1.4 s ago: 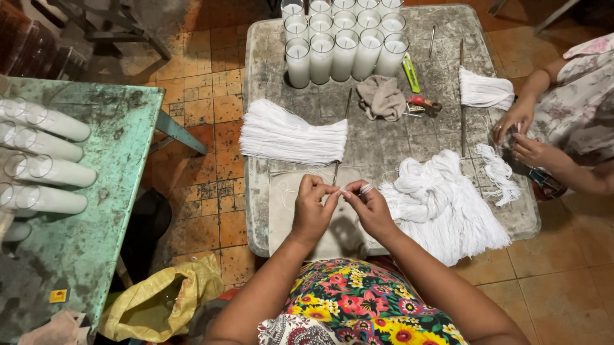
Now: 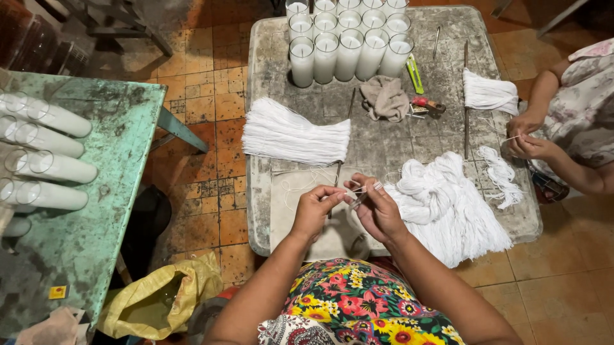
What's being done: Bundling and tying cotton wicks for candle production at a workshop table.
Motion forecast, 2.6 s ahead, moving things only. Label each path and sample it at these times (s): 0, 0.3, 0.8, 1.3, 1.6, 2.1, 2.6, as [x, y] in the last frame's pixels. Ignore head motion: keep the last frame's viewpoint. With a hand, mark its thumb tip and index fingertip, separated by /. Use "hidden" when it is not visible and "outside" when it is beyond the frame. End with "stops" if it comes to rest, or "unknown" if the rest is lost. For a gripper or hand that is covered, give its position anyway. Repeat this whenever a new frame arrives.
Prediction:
single white cotton wick strand: [349, 193] [348, 197] [359, 205] [383, 222] [328, 189] [334, 181] [345, 208]
left hand: [345, 193]/[345, 188] [347, 191]/[347, 186] [361, 214]/[358, 212] [326, 231]/[327, 230] [330, 188]/[328, 187] [336, 180]/[334, 182] [343, 207]/[346, 203]
right hand: [368, 184]/[364, 189] [350, 213]/[343, 211] [336, 216]/[349, 171] [476, 170]/[464, 162] [428, 194]/[425, 199] [381, 219]/[380, 211] [338, 217]/[339, 212]

